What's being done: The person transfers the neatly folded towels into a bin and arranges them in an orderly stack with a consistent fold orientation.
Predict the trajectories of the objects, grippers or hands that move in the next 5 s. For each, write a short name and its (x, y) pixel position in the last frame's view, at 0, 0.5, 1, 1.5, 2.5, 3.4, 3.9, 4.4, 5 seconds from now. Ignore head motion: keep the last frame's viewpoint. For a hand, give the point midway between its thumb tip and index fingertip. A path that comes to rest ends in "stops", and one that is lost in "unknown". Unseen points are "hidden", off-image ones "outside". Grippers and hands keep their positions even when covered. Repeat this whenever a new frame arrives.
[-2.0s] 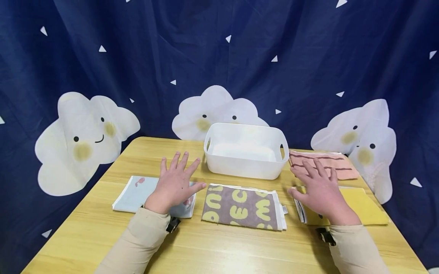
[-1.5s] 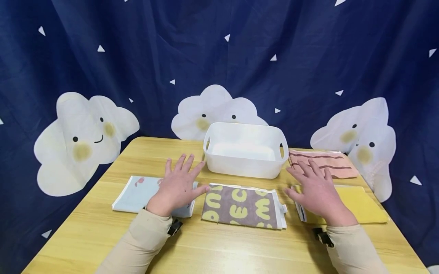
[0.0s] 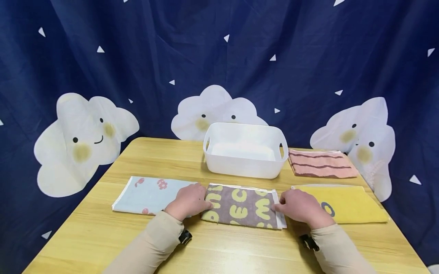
purple towel with yellow letters: (244, 206) (244, 206) (244, 206) (244, 206) (245, 204) (246, 196) (246, 191) (246, 188) (244, 180)
left hand: (206, 207) (205, 208) (205, 209) (205, 209) (205, 205) (205, 196) (205, 194) (204, 190) (202, 182)
right hand: (278, 211) (278, 211) (278, 211) (279, 212) (281, 206) (284, 199) (284, 196) (287, 193) (285, 185)

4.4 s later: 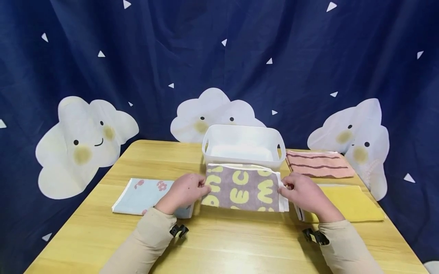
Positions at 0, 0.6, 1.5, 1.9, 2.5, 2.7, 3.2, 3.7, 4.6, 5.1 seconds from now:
purple towel with yellow letters: (244, 188) (242, 180) (242, 152) (243, 142) (242, 141) (242, 143) (241, 154) stops
left hand: (203, 191) (201, 182) (201, 154) (205, 144) (208, 142) (210, 145) (212, 146) (210, 142) (193, 178) (180, 201)
right hand: (285, 192) (282, 184) (281, 155) (278, 145) (274, 144) (275, 145) (273, 144) (282, 143) stops

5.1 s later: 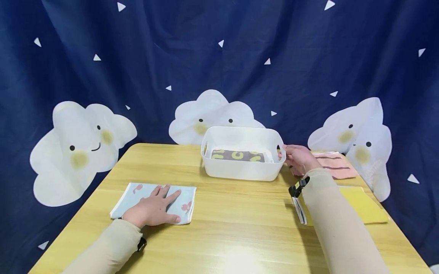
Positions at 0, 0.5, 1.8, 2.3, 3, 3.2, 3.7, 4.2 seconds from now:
light blue towel with pink flowers: (154, 203) (159, 203) (233, 206) (240, 207) stops
left hand: (178, 205) (186, 206) (260, 210) (262, 208) (211, 194) (202, 201) (201, 208) (201, 208)
right hand: (282, 148) (282, 148) (282, 147) (283, 148) (279, 199) (278, 208) stops

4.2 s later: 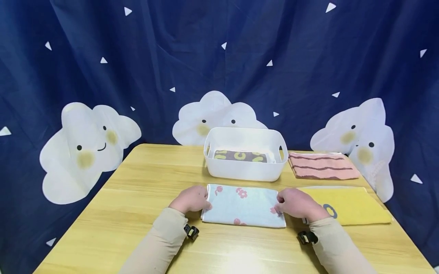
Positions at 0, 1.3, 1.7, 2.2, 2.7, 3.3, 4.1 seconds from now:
light blue towel with pink flowers: (244, 205) (242, 186) (244, 183) (245, 164) (246, 144) (245, 142) (244, 155)
left hand: (205, 207) (202, 188) (202, 186) (207, 167) (209, 147) (211, 144) (213, 146)
right hand: (279, 209) (281, 190) (282, 186) (285, 167) (281, 147) (278, 146) (275, 148)

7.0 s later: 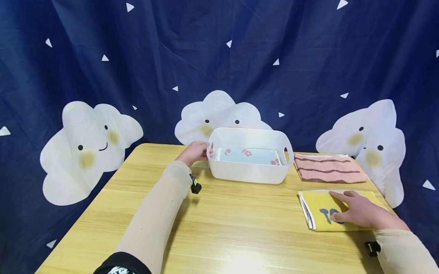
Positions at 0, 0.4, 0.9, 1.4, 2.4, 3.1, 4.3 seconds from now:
yellow towel with blue TO lettering: (347, 211) (341, 211) (320, 210) (295, 210) (250, 205) stops
left hand: (208, 146) (209, 146) (209, 147) (208, 146) (208, 146) (207, 147) (211, 196)
right hand: (331, 205) (327, 206) (304, 207) (279, 207) (238, 202) (244, 202) (289, 201)

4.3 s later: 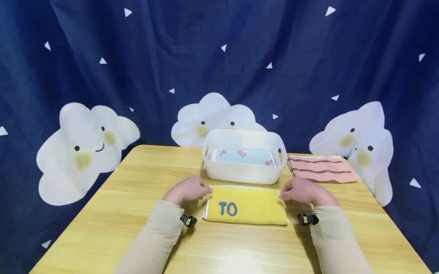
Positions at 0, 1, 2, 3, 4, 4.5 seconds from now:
yellow towel with blue TO lettering: (246, 205) (244, 205) (242, 195) (240, 177) (244, 148) (244, 147)
left hand: (206, 195) (207, 204) (203, 194) (197, 176) (206, 146) (209, 146)
right hand: (282, 200) (278, 203) (280, 193) (280, 177) (276, 146) (273, 146)

